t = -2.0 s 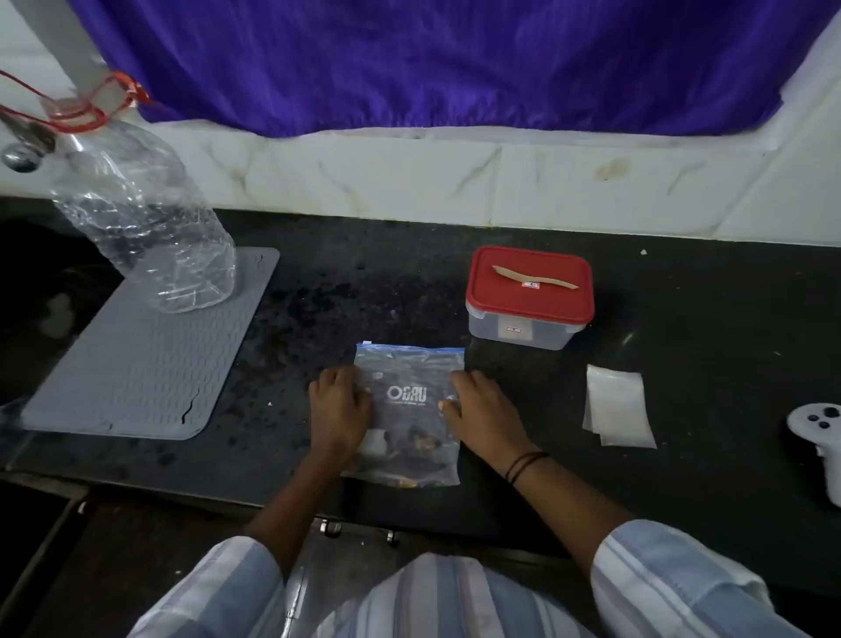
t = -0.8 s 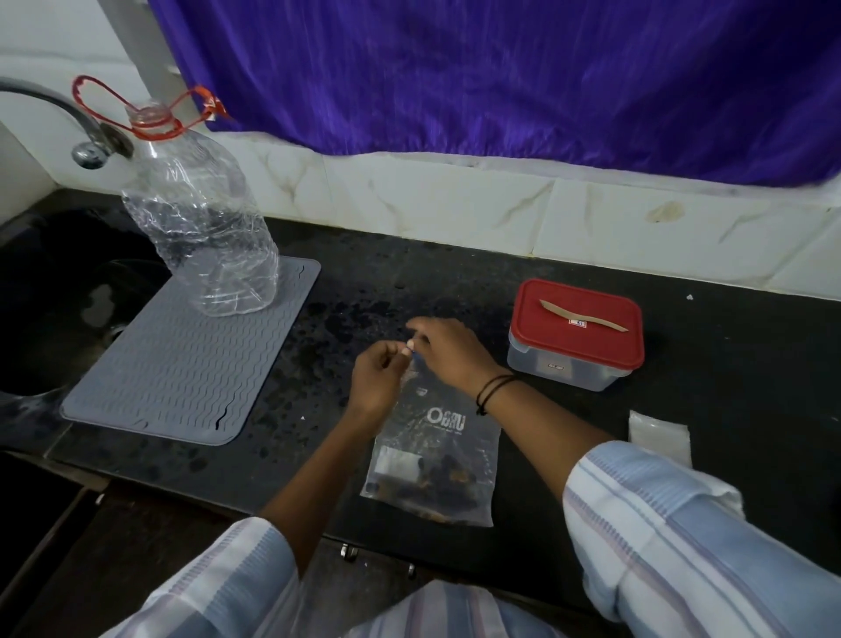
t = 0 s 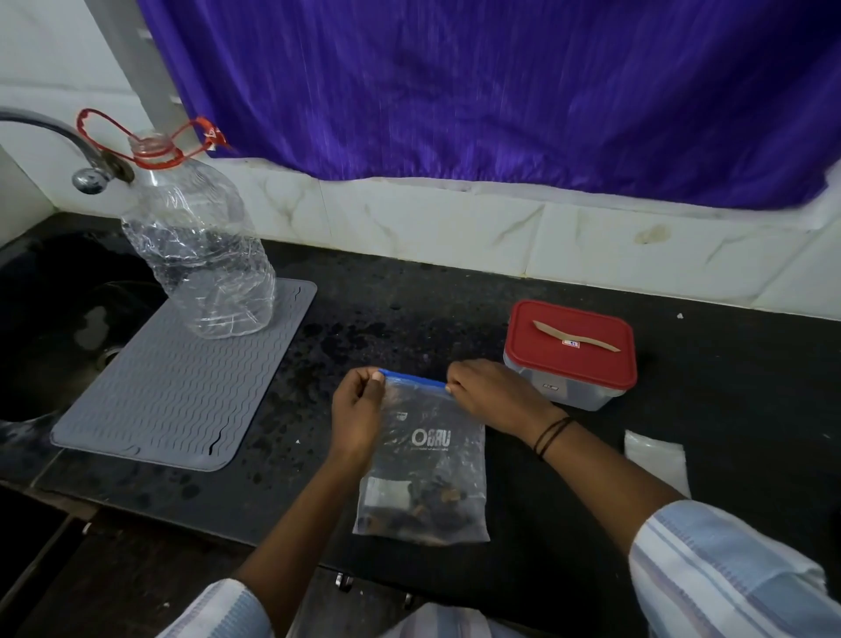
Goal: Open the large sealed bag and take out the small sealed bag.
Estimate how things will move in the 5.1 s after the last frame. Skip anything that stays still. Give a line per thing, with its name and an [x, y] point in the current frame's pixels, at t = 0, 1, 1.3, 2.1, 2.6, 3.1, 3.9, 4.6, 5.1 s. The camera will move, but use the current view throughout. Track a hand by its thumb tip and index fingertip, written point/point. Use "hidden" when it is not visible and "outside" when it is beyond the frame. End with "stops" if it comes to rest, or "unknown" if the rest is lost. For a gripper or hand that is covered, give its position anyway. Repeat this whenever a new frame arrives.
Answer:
large clear zip bag with blue seal: [423, 456] [421, 463] [421, 464] [423, 441] [442, 466] [446, 442] [436, 455] [447, 444] [445, 446]
left hand: [377, 375]/[383, 387] [447, 396]/[429, 401] [440, 390]/[430, 404] [405, 382]/[435, 400] [445, 440]/[436, 438] [410, 414]/[413, 415] [423, 420]/[432, 437] [432, 422]/[425, 428] [437, 432]/[430, 407]
right hand: [449, 383]/[459, 390] [471, 393]/[467, 387] [451, 385]/[475, 367] [433, 404]/[418, 397] [445, 426]/[458, 396] [459, 425]/[457, 418] [439, 431]/[444, 440] [446, 423]/[474, 390] [455, 453]/[448, 432]

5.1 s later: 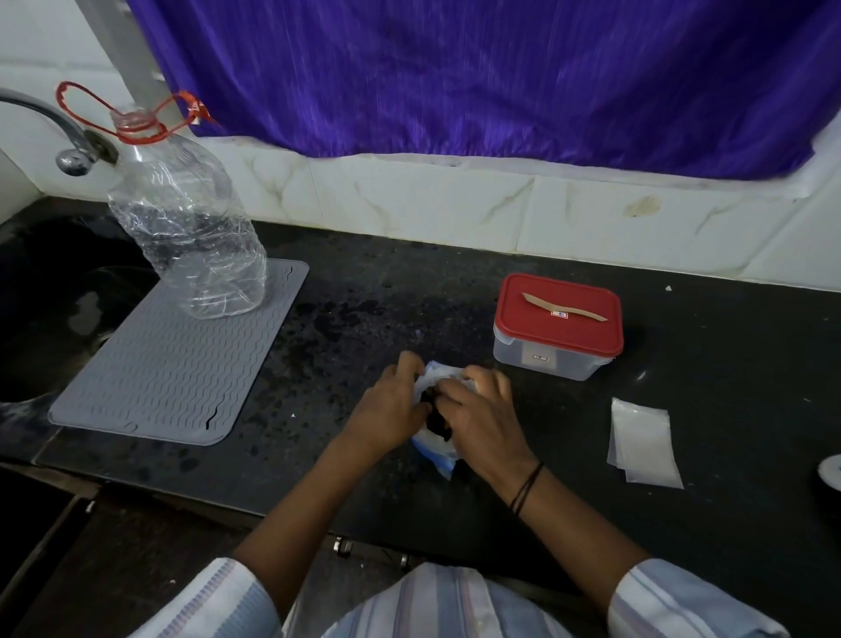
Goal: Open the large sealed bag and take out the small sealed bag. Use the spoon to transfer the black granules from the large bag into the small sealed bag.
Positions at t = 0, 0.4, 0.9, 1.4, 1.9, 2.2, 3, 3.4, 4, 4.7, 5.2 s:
large clear zip bag with blue seal: [438, 418] [439, 423] [445, 425] [464, 450] [455, 424] stops
small clear zip bag: hidden hidden hidden hidden hidden [642, 440] [614, 404] [536, 384] [513, 394] [457, 367] [454, 363]
left hand: [428, 402]/[421, 377] [422, 414]/[425, 390] [428, 410]/[427, 392] [484, 387]/[489, 389] [610, 428]/[616, 426] [622, 434]/[625, 417] [606, 382]/[605, 391] [524, 368]/[529, 359] [503, 414]/[513, 364] [483, 372]/[469, 354] [479, 367]/[464, 349]
right hand: [446, 421]/[439, 401] [448, 441]/[436, 404] [451, 433]/[444, 402] [498, 410]/[498, 408] [658, 440]/[668, 438] [670, 446]/[678, 457] [620, 379]/[626, 392] [547, 391]/[538, 381] [508, 402]/[508, 398] [575, 310]/[581, 305] [577, 312]/[582, 317]

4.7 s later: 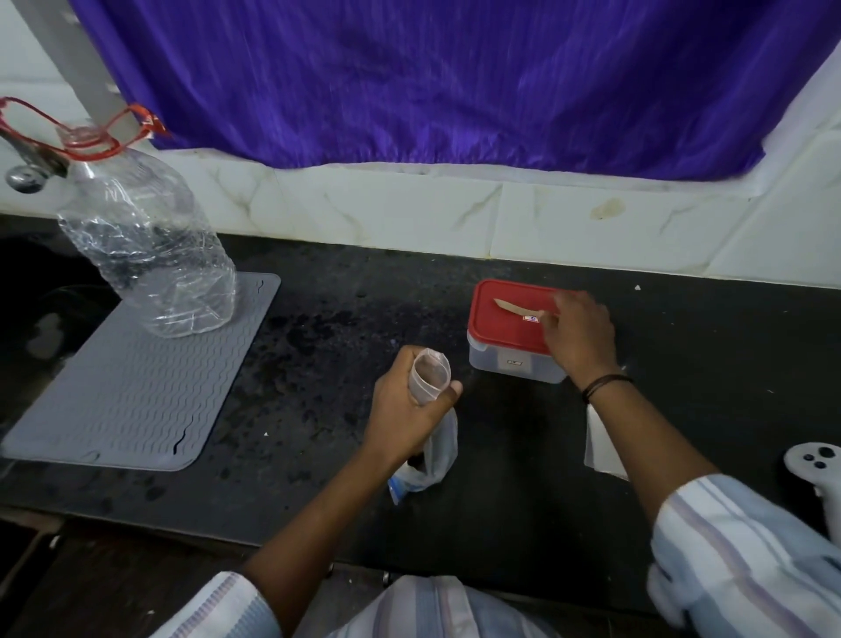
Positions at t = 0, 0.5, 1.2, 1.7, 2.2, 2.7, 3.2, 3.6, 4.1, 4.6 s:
large clear zip bag with blue seal: [427, 458] [427, 458] [427, 458] [418, 447] [421, 447] [422, 452] [422, 452] [422, 452] [417, 444] [425, 446]
small wooden spoon: [528, 312] [527, 309] [430, 431] [427, 436] [431, 439] [462, 419] [424, 423] [455, 415] [427, 441] [440, 445]
small clear zip bag: [428, 378] [426, 374] [372, 400] [378, 418] [374, 419] [376, 411] [400, 417] [379, 414] [373, 420] [377, 423]
left hand: [454, 382]/[439, 365] [451, 377]/[435, 359] [396, 402]/[375, 393] [399, 433]/[387, 417] [398, 431]/[386, 416] [406, 410]/[382, 405] [419, 424]/[403, 411] [404, 420]/[383, 409] [398, 437]/[381, 418] [400, 437]/[382, 422]
right hand: [545, 314]/[551, 309] [548, 316]/[553, 321] [440, 444]/[443, 450] [435, 430]/[439, 451] [448, 439]/[434, 447] [497, 423]/[480, 423] [441, 425]/[425, 427] [470, 412]/[468, 416] [429, 447]/[432, 445] [463, 442]/[450, 451]

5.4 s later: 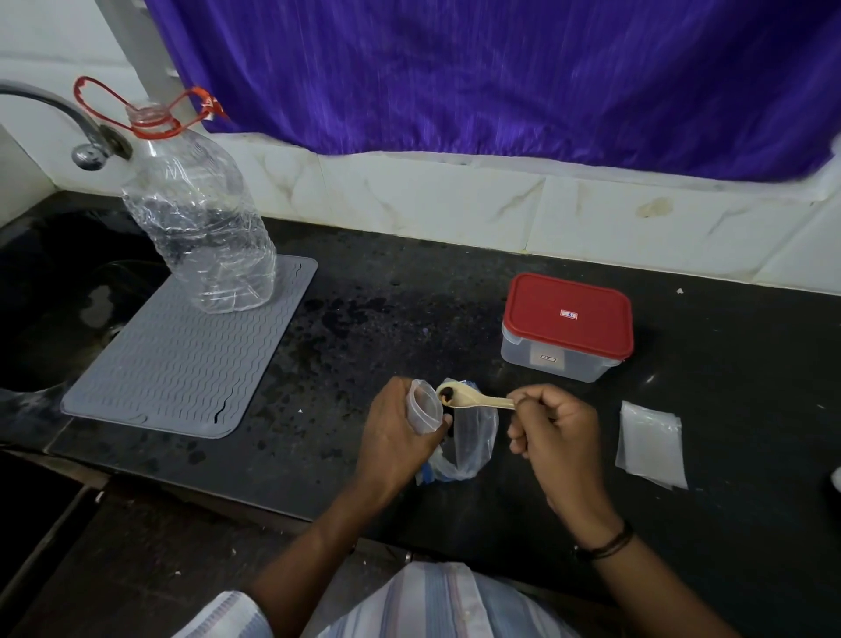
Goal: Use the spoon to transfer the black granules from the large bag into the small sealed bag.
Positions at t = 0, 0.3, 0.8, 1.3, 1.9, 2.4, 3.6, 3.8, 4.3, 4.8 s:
small wooden spoon: [486, 400] [448, 416] [473, 425] [468, 426] [491, 425] [477, 397] hidden hidden hidden hidden
small clear zip bag: [423, 406] [428, 409] [411, 403] [404, 397] [410, 398] [424, 402] [451, 401] [467, 402] [511, 434] [596, 415]
left hand: [447, 416]/[429, 399] [449, 413]/[435, 402] [441, 411]/[410, 396] [427, 419]/[414, 395] [440, 406]/[414, 395] [446, 408]/[425, 390] [479, 410]/[445, 380] [492, 409]/[456, 378] [498, 372]/[500, 395] [563, 372]/[548, 390]
right hand: [520, 399]/[505, 404] [461, 426]/[450, 417] [484, 428]/[485, 434] [481, 425]/[471, 437] [519, 431]/[506, 431] [508, 394]/[495, 399] [443, 426]/[456, 392] [475, 397]/[470, 404] [512, 390]/[507, 403] [602, 384]/[594, 397]

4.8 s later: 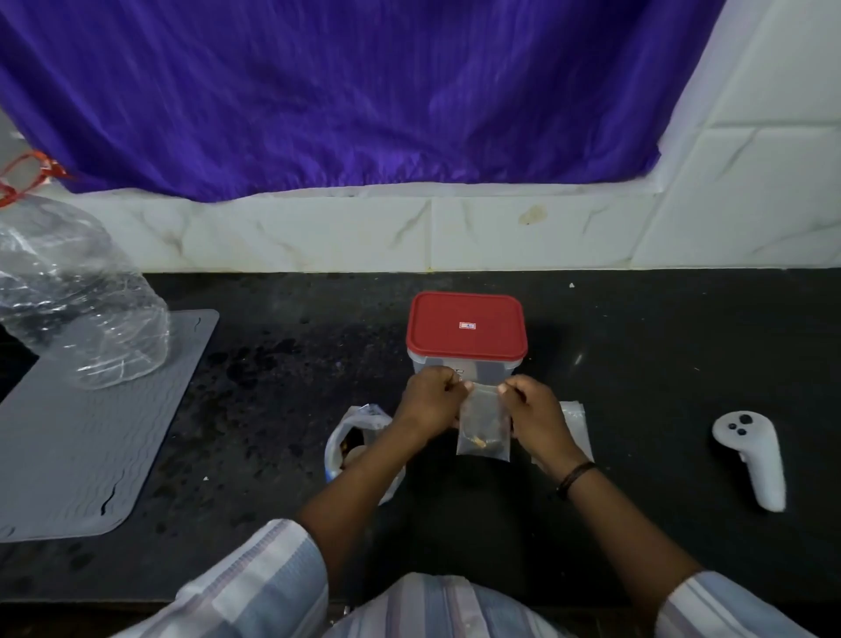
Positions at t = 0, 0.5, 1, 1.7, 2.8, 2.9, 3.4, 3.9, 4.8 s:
small clear zip bag: [484, 422] [500, 422] [510, 425] [485, 421] stops
small clear zip bag: hidden hidden [558, 434] [588, 443] [405, 389] [395, 389] [377, 391] [351, 400] [336, 419]
stack of small clear zip bags: [576, 428] [576, 428] [553, 439] [564, 445] [550, 432] stops
left hand: [466, 383]/[455, 403] [468, 393]/[461, 395] [498, 404]/[484, 400] [573, 406]/[578, 411] [414, 392]/[416, 392] [404, 393]/[408, 392] [369, 375]/[360, 382] [375, 431]/[366, 369] [352, 421]/[325, 420]
right hand: [502, 387]/[498, 401] [517, 394]/[511, 395] [582, 423]/[584, 425] [603, 418]/[600, 418] [409, 375]/[408, 386] [400, 376]/[396, 386] [392, 386]/[377, 391] [362, 387]/[338, 391] [381, 447]/[389, 446]

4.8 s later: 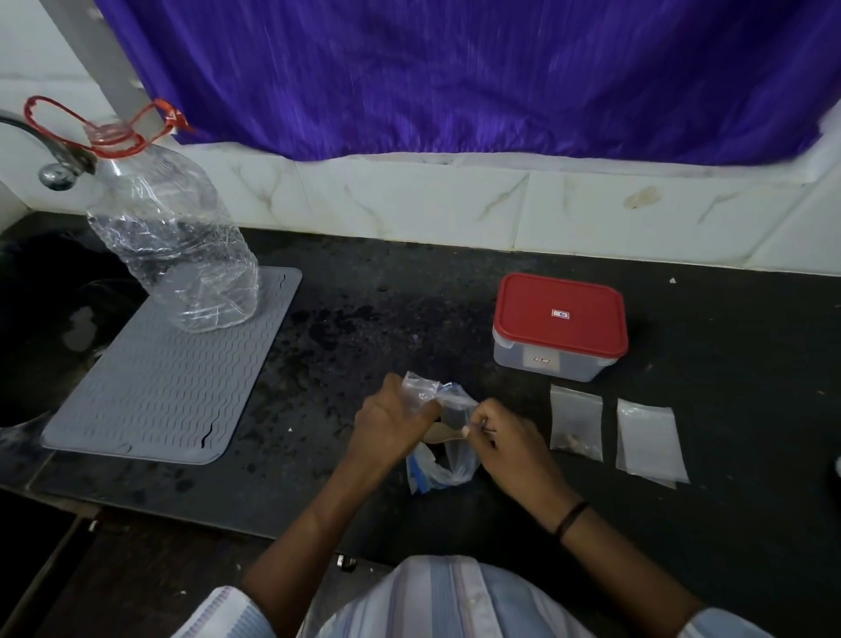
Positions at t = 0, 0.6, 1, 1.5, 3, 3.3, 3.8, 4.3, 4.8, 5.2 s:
small wooden spoon: [455, 433] [452, 420] [464, 426] [487, 425] [477, 428] [461, 438] [468, 439] [479, 437] [479, 400] [435, 401]
small clear zip bag: [420, 393] [410, 392] [412, 394] [406, 383] [413, 401] [401, 403] [401, 405] [405, 406] [418, 405] [424, 406]
left hand: [438, 398]/[409, 393] [427, 406]/[418, 390] [430, 406]/[417, 396] [432, 391]/[412, 377] [433, 408]/[409, 397] [420, 404]/[410, 401] [425, 407]/[408, 408] [429, 409]/[412, 402] [438, 416]/[420, 395] [441, 421]/[428, 395]
right hand: [465, 428]/[474, 429] [456, 426]/[458, 422] [475, 426]/[468, 435] [507, 429]/[498, 432] [483, 426]/[486, 434] [468, 437]/[470, 445] [491, 436]/[480, 445] [503, 436]/[493, 440] [509, 394]/[499, 402] [454, 419]/[448, 411]

